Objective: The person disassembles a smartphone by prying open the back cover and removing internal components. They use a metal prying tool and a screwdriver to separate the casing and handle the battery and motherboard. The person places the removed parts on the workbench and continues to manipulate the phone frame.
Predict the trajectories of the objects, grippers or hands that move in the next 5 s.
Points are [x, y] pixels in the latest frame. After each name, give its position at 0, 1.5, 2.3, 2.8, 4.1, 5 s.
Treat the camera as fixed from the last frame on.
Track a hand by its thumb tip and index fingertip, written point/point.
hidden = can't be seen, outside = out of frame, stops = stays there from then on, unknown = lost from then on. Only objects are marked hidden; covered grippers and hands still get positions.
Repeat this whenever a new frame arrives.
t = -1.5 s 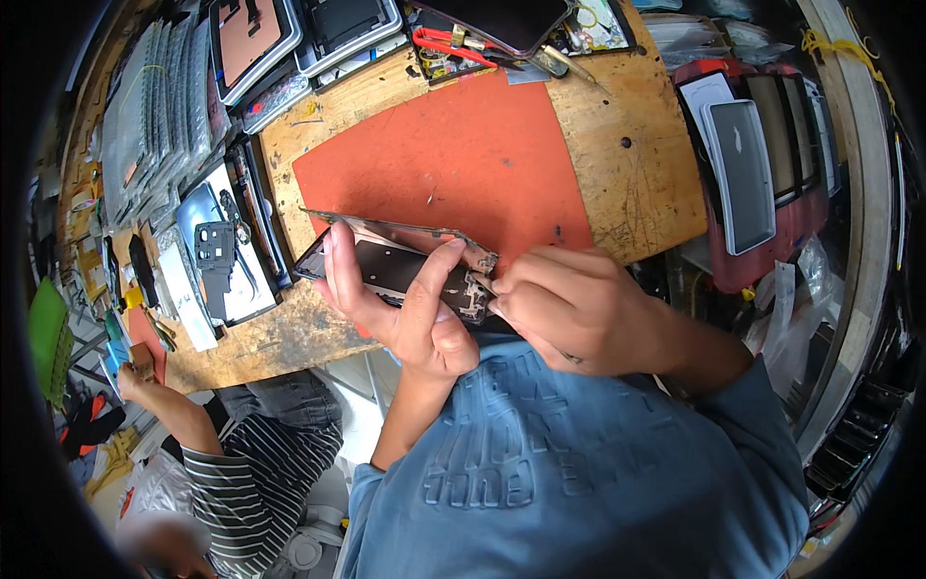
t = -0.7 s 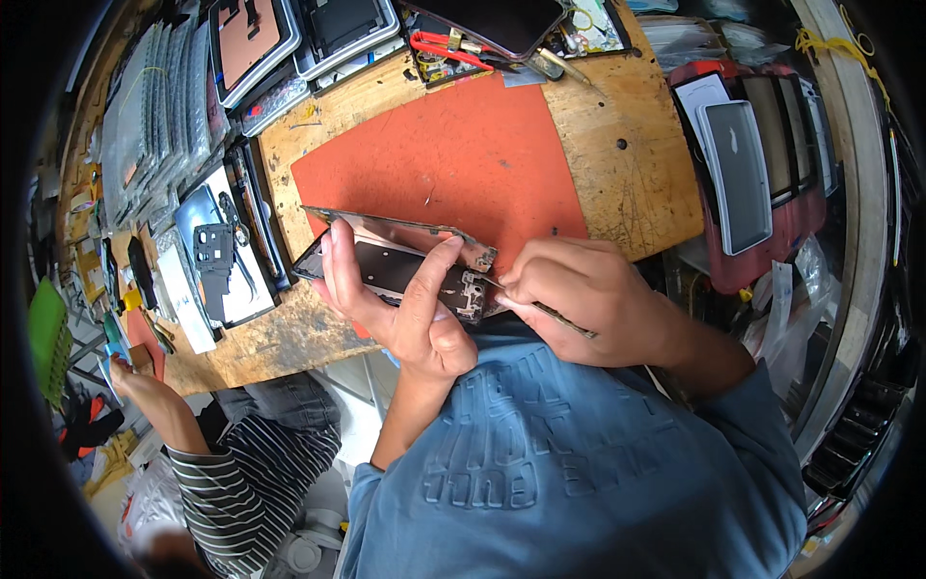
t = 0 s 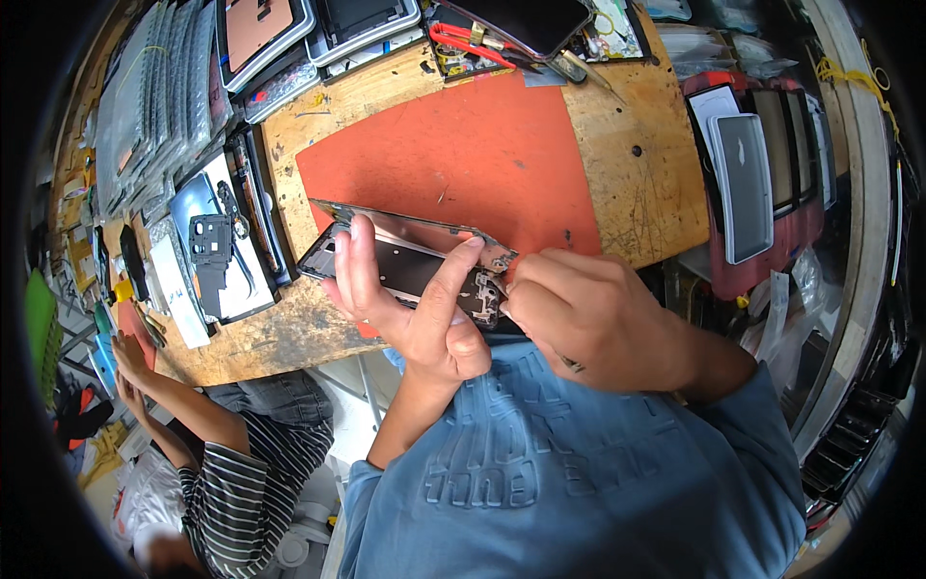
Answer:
phone frame with battery: [401, 272] [402, 264] [443, 220] [434, 230] [403, 262] [400, 262]
copper-backed screen panel: [412, 232] [417, 222] [442, 191] [440, 195] [420, 215] [407, 217]
flat metal prying tool: [532, 327] [547, 308] [588, 264] [611, 220] [545, 154] [545, 154]
left hand: [467, 327]/[463, 238] [468, 315]/[461, 229] [515, 260]/[502, 200] [502, 269]/[494, 210] [468, 290]/[466, 229] [478, 310]/[450, 273]
right hand: [529, 319]/[535, 316] [519, 297]/[528, 291] [541, 262]/[551, 262] [552, 233]/[566, 240] [494, 242]/[506, 229] [481, 248]/[503, 242]

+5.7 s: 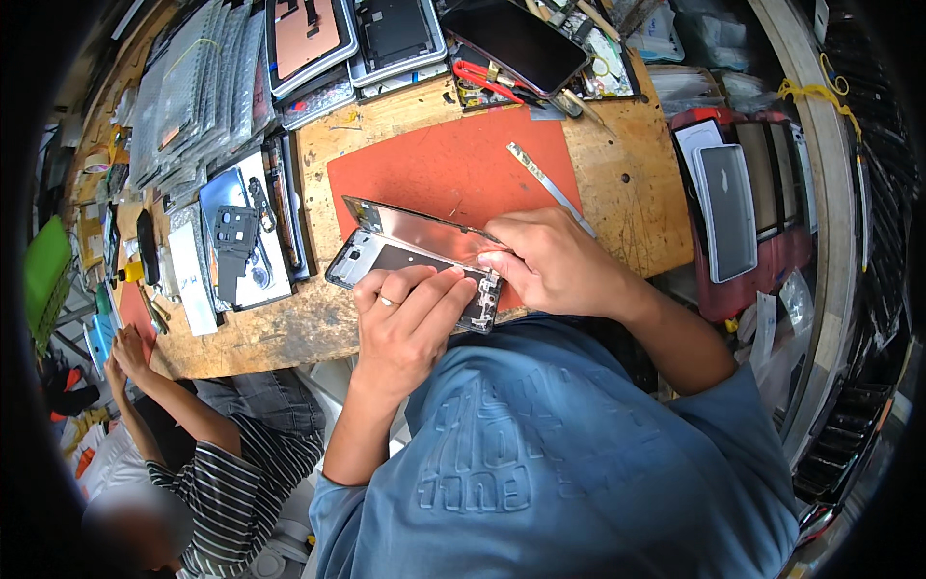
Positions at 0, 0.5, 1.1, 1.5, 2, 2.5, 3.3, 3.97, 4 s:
right hand: [487, 259]/[511, 254] [490, 257]/[513, 253] [488, 255]/[513, 251] [496, 250]/[513, 245] [492, 249]/[511, 245] [489, 249]/[509, 245] [480, 286]/[486, 259] [487, 275]/[501, 271] [487, 272]/[501, 269]

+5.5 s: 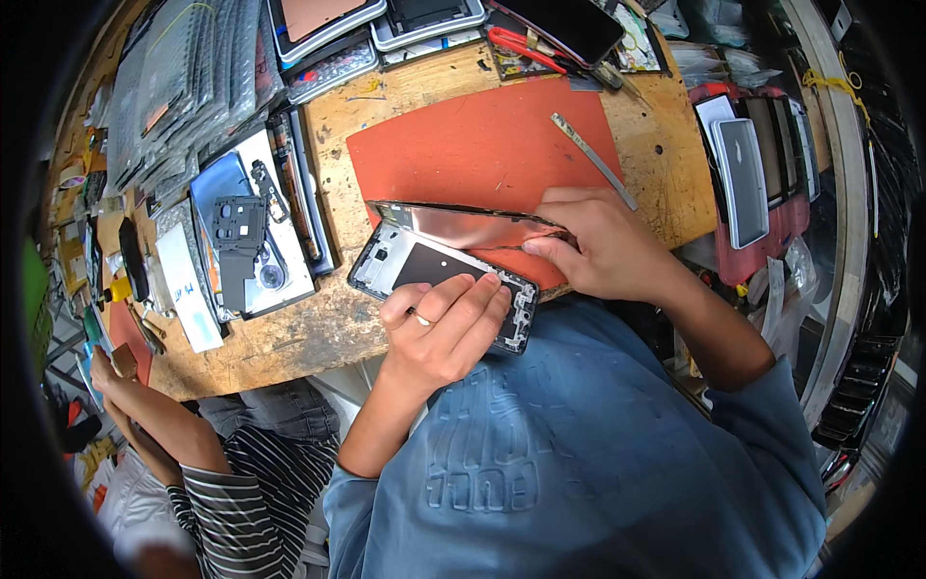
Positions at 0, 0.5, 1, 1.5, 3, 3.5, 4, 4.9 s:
phone frame with battery: [441, 284] [432, 301] [449, 340] [450, 335] [438, 193] [414, 208] [363, 215] [251, 368]
copper-backed screen panel: [466, 227] [463, 233] [511, 256] [505, 189] [530, 143] [534, 152] [502, 163] [334, 148]
left hand: [493, 306]/[499, 298] [475, 333]/[484, 325] [477, 387]/[467, 364] [474, 394]/[469, 364] [491, 260]/[369, 177] [479, 269]/[339, 193] [447, 279]/[298, 205] [244, 418]/[241, 293]
right hand: [532, 243]/[542, 234] [532, 245]/[537, 235] [578, 261]/[594, 262] [565, 155]/[579, 155] [500, 205]/[496, 195] [498, 207]/[493, 150] [478, 211]/[497, 221] [353, 142]/[352, 153]

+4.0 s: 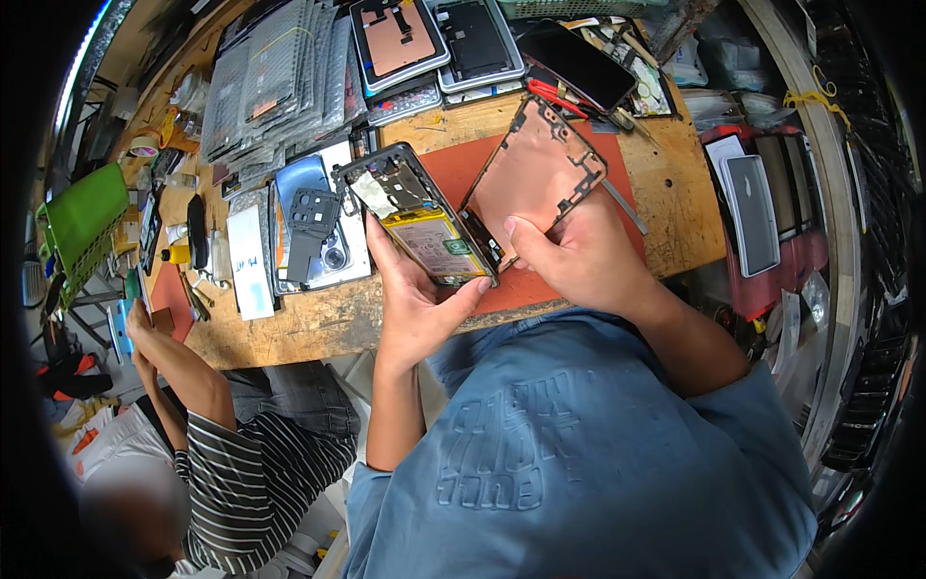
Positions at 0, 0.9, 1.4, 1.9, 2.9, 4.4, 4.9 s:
phone frame with battery: [420, 220] [300, 328] [317, 345] [414, 234] [689, 106] [415, 279] [390, 332]
copper-backed screen panel: [531, 182] [406, 160] [342, 204] stops
flat metal prying tool: [625, 207] [625, 207] [625, 207] [625, 207] [625, 207] [625, 207] [649, 170]
left hand: [482, 280]/[367, 206] [282, 368]/[305, 267] [278, 381]/[313, 287] [334, 262]/[443, 192] [436, 238]/[432, 231] [340, 282]/[405, 205] [368, 318]/[399, 282]
right hand: [511, 220]/[526, 232] [419, 160]/[417, 169] [425, 160]/[432, 147] [573, 240]/[565, 246] [718, 172]/[698, 166] [562, 241]/[577, 221] [659, 189]/[657, 174]

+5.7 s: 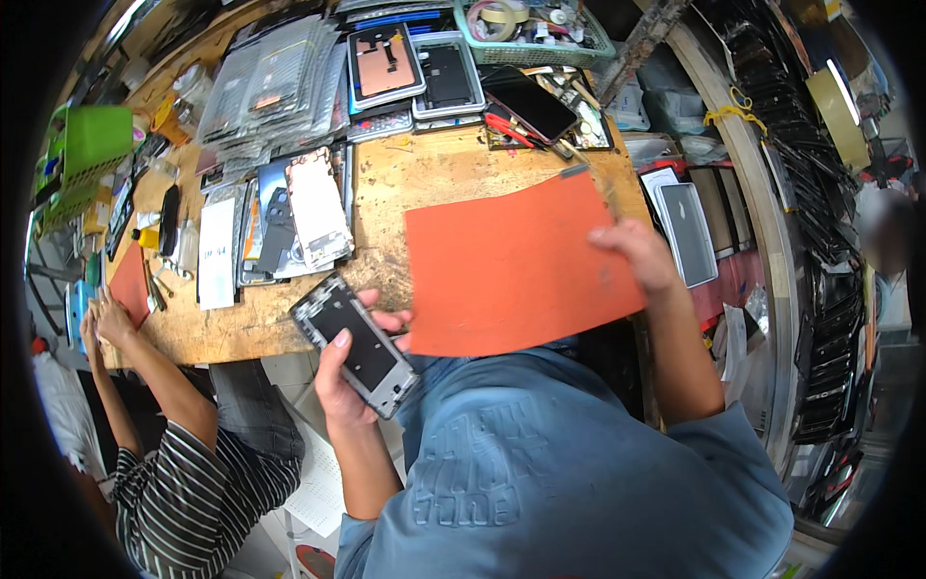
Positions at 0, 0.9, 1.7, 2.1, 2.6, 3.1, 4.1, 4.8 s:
phone frame with battery: [356, 345] [292, 366] [306, 322] [282, 356] [301, 397] [322, 274] [412, 300] [423, 287]
flat metal prying tool: hidden hidden [516, 319] [562, 212] [565, 224] [535, 192] [476, 134] [476, 134]
orange work mat: [518, 266] [717, 178] [481, 243] [468, 247] stops
left hand: [339, 332]/[372, 289] [260, 364]/[279, 314] [230, 336]/[302, 263] [213, 363]/[258, 293] [235, 389]/[262, 323] [244, 283]/[288, 208] [328, 296]/[401, 246] [393, 287]/[387, 236]
right hand: [589, 215]/[571, 222] [775, 155]/[775, 130] [539, 315]/[525, 299] [582, 223]/[580, 210] [583, 240]/[571, 227] [484, 162]/[478, 143] [510, 299]/[517, 298] [479, 355]/[458, 293]

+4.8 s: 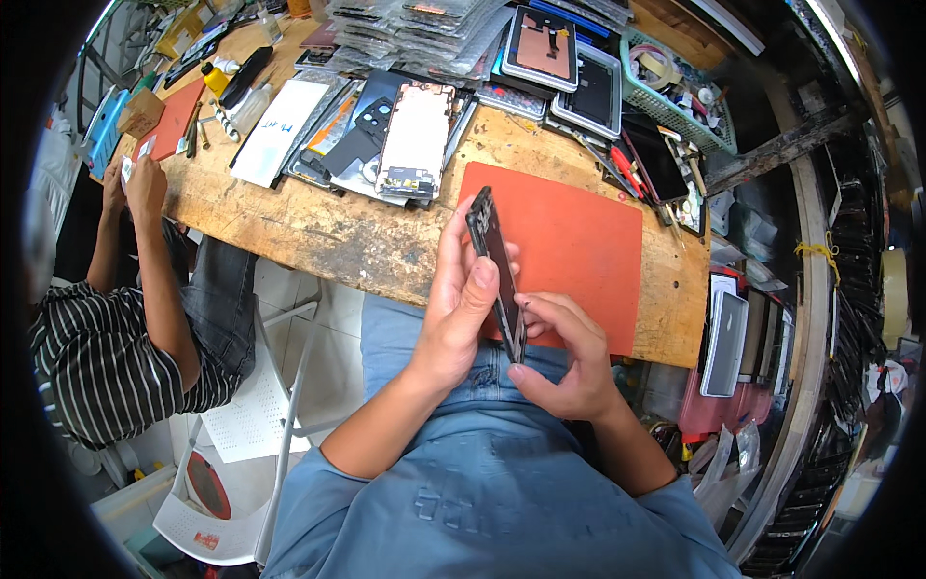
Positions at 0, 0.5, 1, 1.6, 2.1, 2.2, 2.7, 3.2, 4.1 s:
phone frame with battery: [496, 275] [546, 273] [543, 268] [577, 245] [580, 258] [578, 258] [545, 276] [526, 281] [526, 281]
left hand: [477, 257]/[478, 207] [505, 292]/[503, 234] [437, 292]/[446, 286] [449, 325]/[447, 326] [436, 329]/[439, 320] [434, 327]/[436, 318] [439, 323]/[440, 313] [470, 331]/[473, 315] [348, 250]/[347, 278]
right hand: [507, 371]/[522, 300] [629, 333]/[534, 295] [624, 326]/[536, 290] [638, 296]/[571, 252] [647, 324]/[569, 272] [647, 325]/[566, 275] [579, 341]/[599, 294] [652, 294]/[660, 287] [643, 197]/[673, 168]

